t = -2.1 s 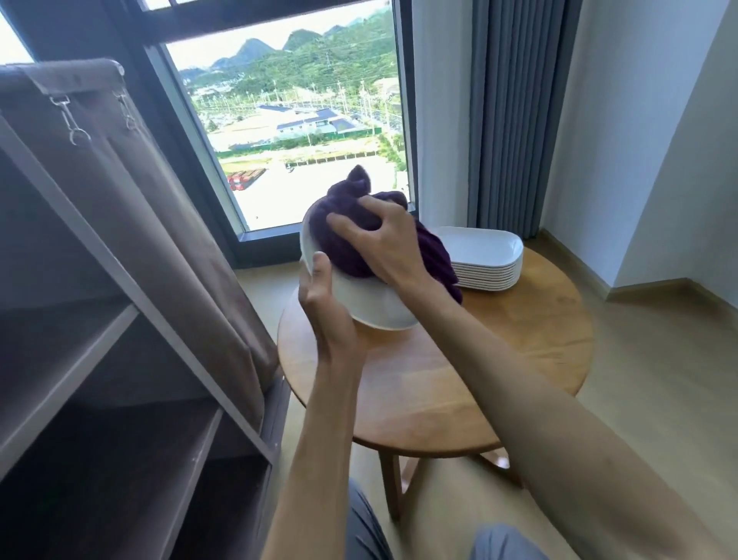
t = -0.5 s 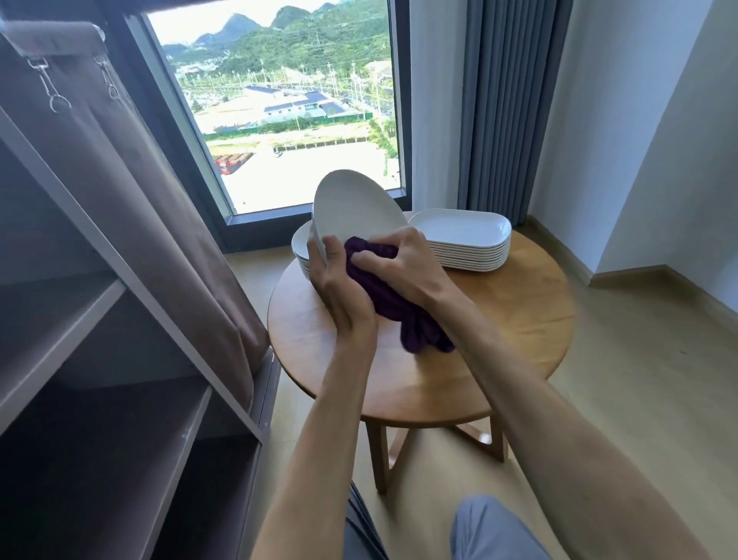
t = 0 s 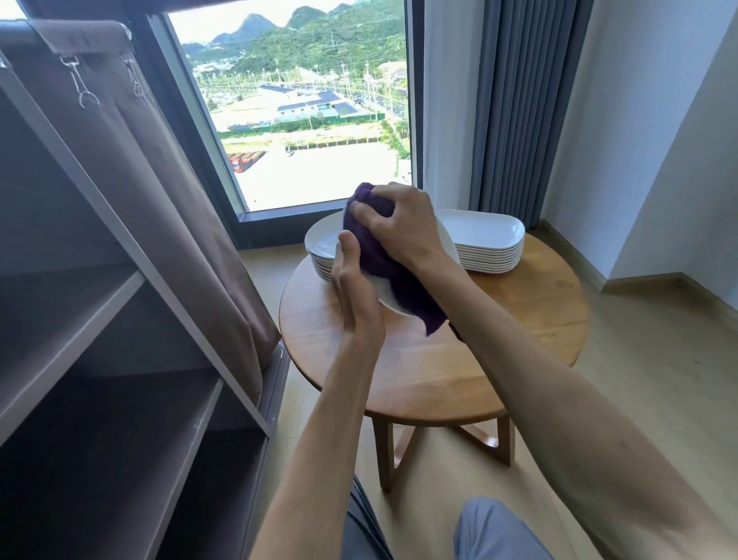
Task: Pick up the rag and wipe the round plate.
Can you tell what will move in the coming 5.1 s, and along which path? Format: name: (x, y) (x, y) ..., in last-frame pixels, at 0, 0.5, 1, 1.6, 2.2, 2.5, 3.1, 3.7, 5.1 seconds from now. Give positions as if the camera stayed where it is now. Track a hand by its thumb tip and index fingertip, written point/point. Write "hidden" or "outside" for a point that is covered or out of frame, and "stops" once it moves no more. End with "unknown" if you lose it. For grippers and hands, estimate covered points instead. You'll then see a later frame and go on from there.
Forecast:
purple cloth rag: (381, 248) (419, 295) (397, 255) (423, 288) (431, 262) (413, 259) (417, 231) (421, 241) (426, 238)
round white plate: (404, 260) (369, 230) (400, 264) (380, 228) (349, 246) (348, 244) (381, 231) (389, 241) (385, 245)
left hand: (345, 231)/(361, 222) (345, 231)/(334, 215) (365, 241)/(368, 226) (365, 237)/(346, 223) (330, 262)/(307, 250) (330, 264)/(313, 255) (354, 252)/(333, 231) (354, 273)/(346, 221) (356, 244)/(348, 205)
right hand: (355, 204)/(368, 222) (384, 265)/(396, 271) (360, 199)/(371, 218) (382, 243)/(392, 260) (369, 212)/(360, 193) (417, 230)/(419, 270) (417, 237)/(421, 227) (420, 242)/(426, 231) (425, 237)/(433, 224)

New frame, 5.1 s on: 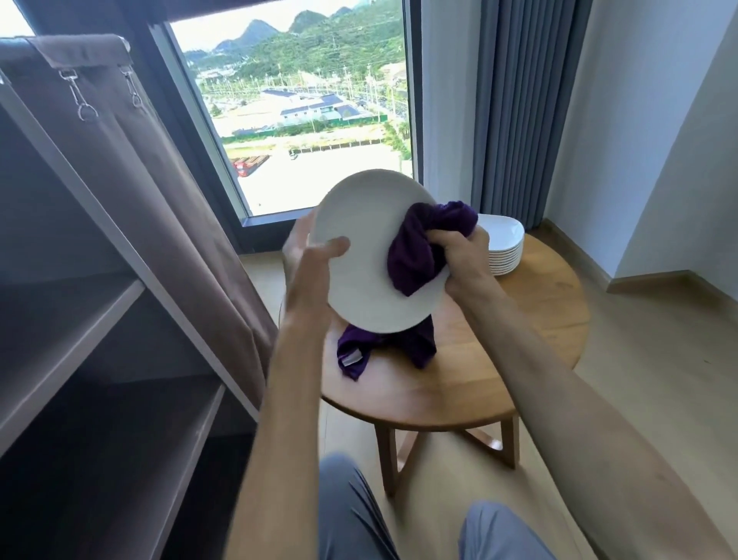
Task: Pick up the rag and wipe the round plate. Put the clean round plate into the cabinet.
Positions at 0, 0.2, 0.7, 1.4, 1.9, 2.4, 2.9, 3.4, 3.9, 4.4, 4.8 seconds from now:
purple cloth rag: (421, 242) (411, 265) (422, 235) (423, 260) (375, 300) (387, 247) (430, 270) (388, 303) (382, 346) stops
round white plate: (378, 251) (380, 239) (422, 278) (404, 272) (436, 325) (371, 279) (402, 298) (353, 248) (290, 263) outside outside
left hand: (349, 251)/(341, 211) (404, 302)/(374, 261) (373, 303)/(357, 288) (384, 317)/(358, 262) (343, 269)/(371, 261) (344, 301)/(339, 261) (344, 276)/(356, 259) (327, 272)/(313, 246) (257, 280)/(238, 256) (55, 394)/outside outside
right hand: (420, 242)/(428, 228) (407, 267)/(415, 256) (415, 234)/(415, 215) (418, 257)/(419, 236) (357, 293)/(335, 221) (393, 241)/(391, 233) (431, 260)/(425, 248) (386, 292)/(389, 281) (425, 268)/(454, 238) (143, 270)/(119, 291) outside

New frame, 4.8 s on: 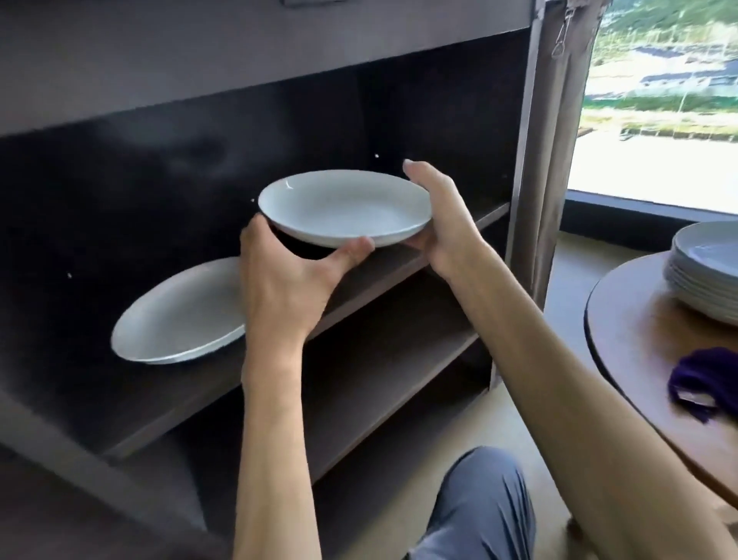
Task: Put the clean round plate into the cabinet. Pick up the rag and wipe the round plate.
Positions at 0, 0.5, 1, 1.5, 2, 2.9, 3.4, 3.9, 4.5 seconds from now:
purple cloth rag: (709, 381) (709, 381) (709, 381) (709, 381) (709, 381) outside outside outside outside
round white plate: (345, 208) (194, 261) (179, 303) (180, 308) (182, 320) hidden hidden hidden hidden
round white plate: (715, 248) (715, 248) (715, 248) (715, 248) (715, 248) (715, 248) (724, 256) (736, 254) outside
left hand: (376, 237)/(290, 206) (220, 279)/(150, 276) (203, 324)/(139, 316) (209, 332)/(151, 322) (264, 305)/(206, 284) (723, 248)/(685, 268) (694, 262)/(675, 269) (722, 247)/(725, 241) outside/(728, 308)
right hand: (401, 163)/(390, 182) (240, 205)/(251, 220) (218, 249)/(245, 253) (240, 262)/(266, 249) (356, 233)/(343, 232) outside outside outside outside

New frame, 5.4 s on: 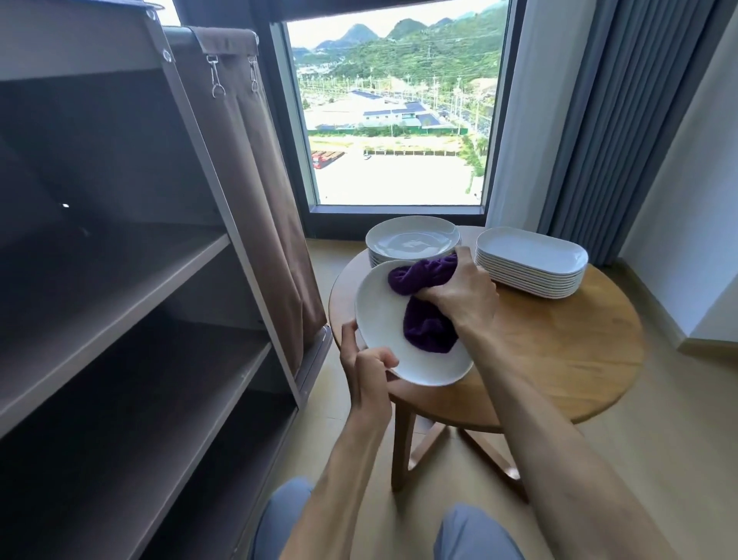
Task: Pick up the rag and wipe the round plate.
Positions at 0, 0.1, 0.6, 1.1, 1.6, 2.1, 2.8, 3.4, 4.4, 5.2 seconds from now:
purple cloth rag: (424, 303) (414, 282) (411, 301) (391, 276) (441, 323) (444, 286) (424, 325) (448, 296) (434, 297) (448, 278)
round white plate: (413, 321) (410, 310) (406, 315) (418, 294) (397, 293) (441, 323) (437, 304) (427, 333) (396, 290) (410, 289)
left hand: (396, 363)/(379, 318) (395, 348)/(379, 298) (395, 331)/(368, 270) (367, 262)/(375, 254) (371, 276)/(362, 266) (410, 286)/(407, 271) (404, 292)/(414, 294) (411, 343)/(394, 314) (395, 331)/(391, 331) (381, 325)/(390, 279)
right hand: (412, 288)/(450, 256) (405, 265)/(450, 236) (415, 285)/(440, 259) (388, 283)/(379, 261) (429, 332)/(428, 316) (439, 270)/(438, 251) (413, 324)/(417, 316) (481, 268)/(500, 267) (427, 299)/(432, 299) (443, 281)/(444, 277)

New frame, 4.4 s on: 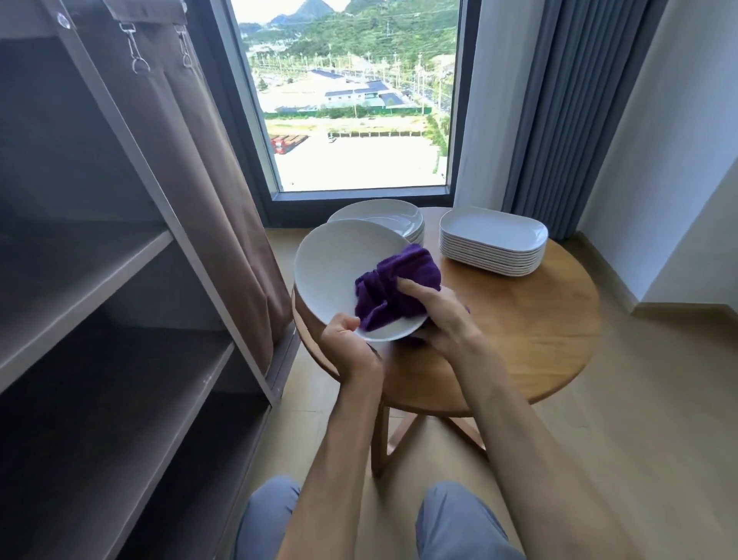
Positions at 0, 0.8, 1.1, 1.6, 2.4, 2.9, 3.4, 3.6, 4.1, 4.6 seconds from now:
purple cloth rag: (394, 286) (406, 266) (394, 259) (410, 244) (399, 260) (402, 274) (350, 250) (347, 248) (344, 291) (367, 265)
round white plate: (360, 279) (373, 278) (359, 248) (375, 265) (366, 251) (388, 318) (408, 277) (404, 282) (401, 280) (357, 275)
left hand: (358, 324)/(353, 324) (340, 320)/(347, 270) (384, 309)/(337, 264) (359, 293)/(337, 253) (384, 299)/(326, 255) (341, 323)/(369, 301) (333, 249)/(363, 245) (329, 238)/(354, 238) (335, 261)/(348, 261) (336, 275)/(325, 245)
right hand: (389, 288)/(396, 287) (405, 267)/(406, 263) (392, 262)/(396, 261) (411, 244)/(416, 237) (394, 267)/(395, 265) (403, 274)/(400, 257) (355, 249)/(347, 206) (353, 246)/(347, 217) (338, 292)/(338, 298) (378, 239)/(386, 248)

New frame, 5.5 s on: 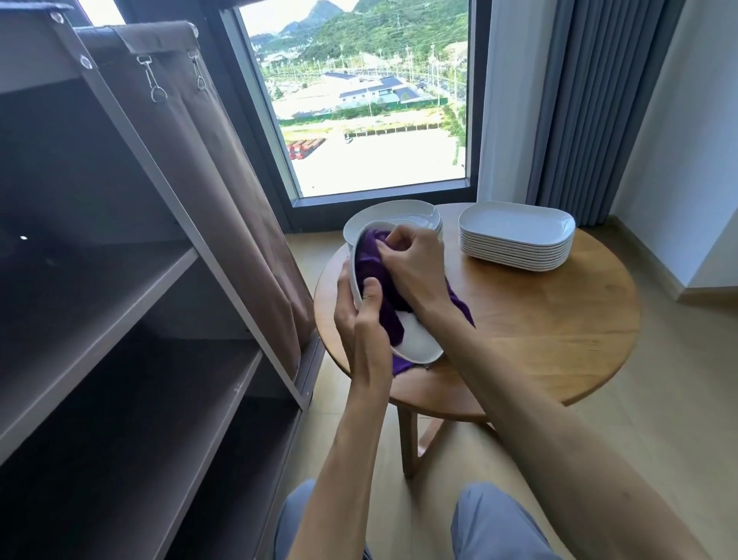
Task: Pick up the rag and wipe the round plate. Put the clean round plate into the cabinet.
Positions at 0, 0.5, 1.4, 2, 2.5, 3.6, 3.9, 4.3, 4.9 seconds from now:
purple cloth rag: (381, 277) (440, 324) (441, 315) (441, 315) (441, 315) (441, 315) (441, 315) (441, 315) (455, 313)
round white plate: (398, 294) (355, 276) (39, 316) outside outside outside outside hidden hidden
left hand: (371, 275)/(359, 257) (320, 279)/(307, 255) (78, 342)/outside outside unknown
right hand: (374, 244)/(381, 256) (452, 280)/(458, 267) (173, 256)/(160, 269) outside outside outside (37, 327)/(18, 348) (381, 250)/(363, 265) (451, 284)/(472, 265)

